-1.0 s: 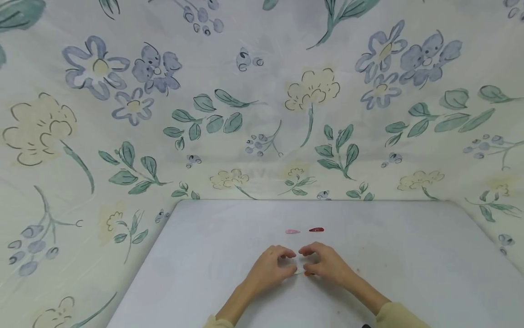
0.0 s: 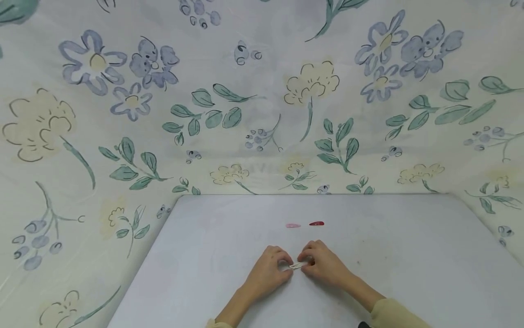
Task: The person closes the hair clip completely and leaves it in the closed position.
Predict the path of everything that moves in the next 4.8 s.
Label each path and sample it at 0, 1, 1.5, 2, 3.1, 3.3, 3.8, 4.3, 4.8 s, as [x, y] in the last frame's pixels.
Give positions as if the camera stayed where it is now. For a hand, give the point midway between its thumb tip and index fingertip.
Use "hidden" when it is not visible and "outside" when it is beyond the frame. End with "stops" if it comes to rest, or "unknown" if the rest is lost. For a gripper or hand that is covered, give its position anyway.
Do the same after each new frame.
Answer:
white snap hair clip: [296, 266] [295, 268] [295, 268] [295, 266] [296, 255] [296, 248] [298, 238] [299, 231] [299, 227]
left hand: [278, 267] [278, 266] [278, 268] [277, 266] [279, 253] [278, 247] [280, 236] [282, 230] [283, 227]
right hand: [288, 263] [289, 266] [288, 265] [287, 263] [286, 252] [286, 246] [289, 234] [290, 230] [291, 226]

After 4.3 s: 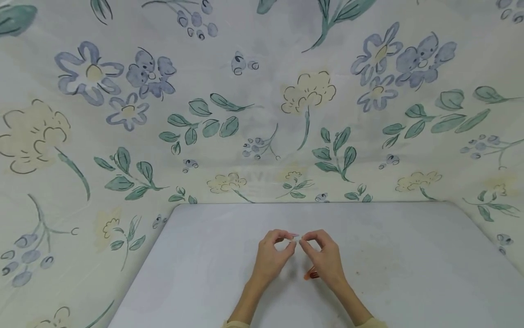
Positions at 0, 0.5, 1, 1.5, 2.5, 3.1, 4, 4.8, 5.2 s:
white snap hair clip: [297, 240] [297, 236] [298, 236] [298, 235] [298, 235] [298, 235] [298, 236] [296, 227] [295, 221]
left hand: [280, 239] [281, 236] [282, 236] [282, 234] [282, 236] [282, 236] [283, 236] [279, 228] [278, 220]
right hand: [288, 239] [289, 235] [289, 235] [288, 234] [289, 236] [289, 235] [288, 235] [284, 226] [284, 222]

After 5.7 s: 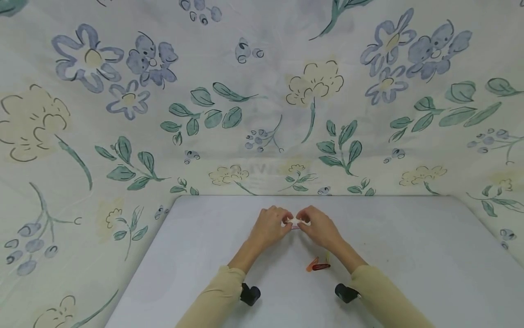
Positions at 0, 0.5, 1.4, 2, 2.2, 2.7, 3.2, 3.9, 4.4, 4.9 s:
white snap hair clip: [295, 221] [295, 229] [294, 233] stops
left hand: [278, 220] [276, 228] [275, 232] [275, 232] [275, 231] [277, 231] [284, 236] [303, 260] [302, 264] [302, 265]
right hand: [284, 220] [284, 229] [284, 232] [284, 232] [285, 232] [294, 229] [304, 237] [313, 259] [312, 262] [314, 264]

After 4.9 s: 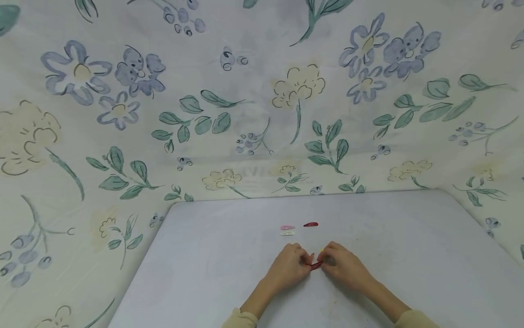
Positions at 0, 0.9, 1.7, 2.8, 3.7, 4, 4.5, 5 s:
dark red snap hair clip: [316, 266] [314, 267] [313, 264] [308, 239] [303, 236] stops
left hand: [296, 264] [295, 265] [294, 261] [289, 237] [285, 234] stops
right hand: [307, 262] [306, 265] [303, 263] [298, 239] [293, 235] stops

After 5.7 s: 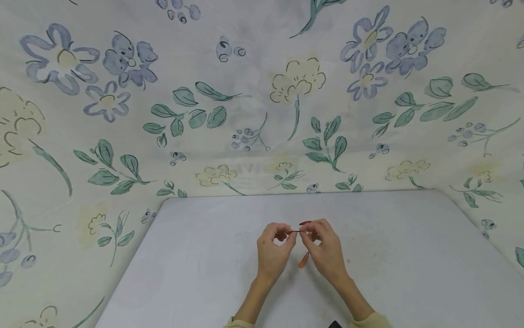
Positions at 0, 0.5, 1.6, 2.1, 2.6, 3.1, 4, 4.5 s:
dark red snap hair clip: [296, 231] [297, 232] [297, 232] [297, 231] [302, 227] [305, 219] [309, 222] [307, 226]
left hand: [279, 231] [280, 232] [281, 232] [281, 231] [285, 229] [288, 218] [291, 221] [289, 228]
right hand: [287, 231] [287, 231] [287, 231] [286, 231] [291, 227] [294, 219] [298, 221] [297, 227]

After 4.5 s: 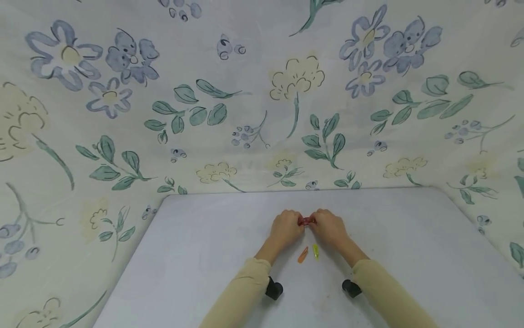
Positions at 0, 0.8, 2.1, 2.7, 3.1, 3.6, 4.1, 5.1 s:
left hand: [288, 224] [287, 225] [284, 220] [283, 238] [287, 250] [287, 254] [285, 253] [283, 250]
right hand: [296, 224] [297, 226] [298, 222] [293, 240] [290, 247] [292, 250] [291, 251] [289, 246]

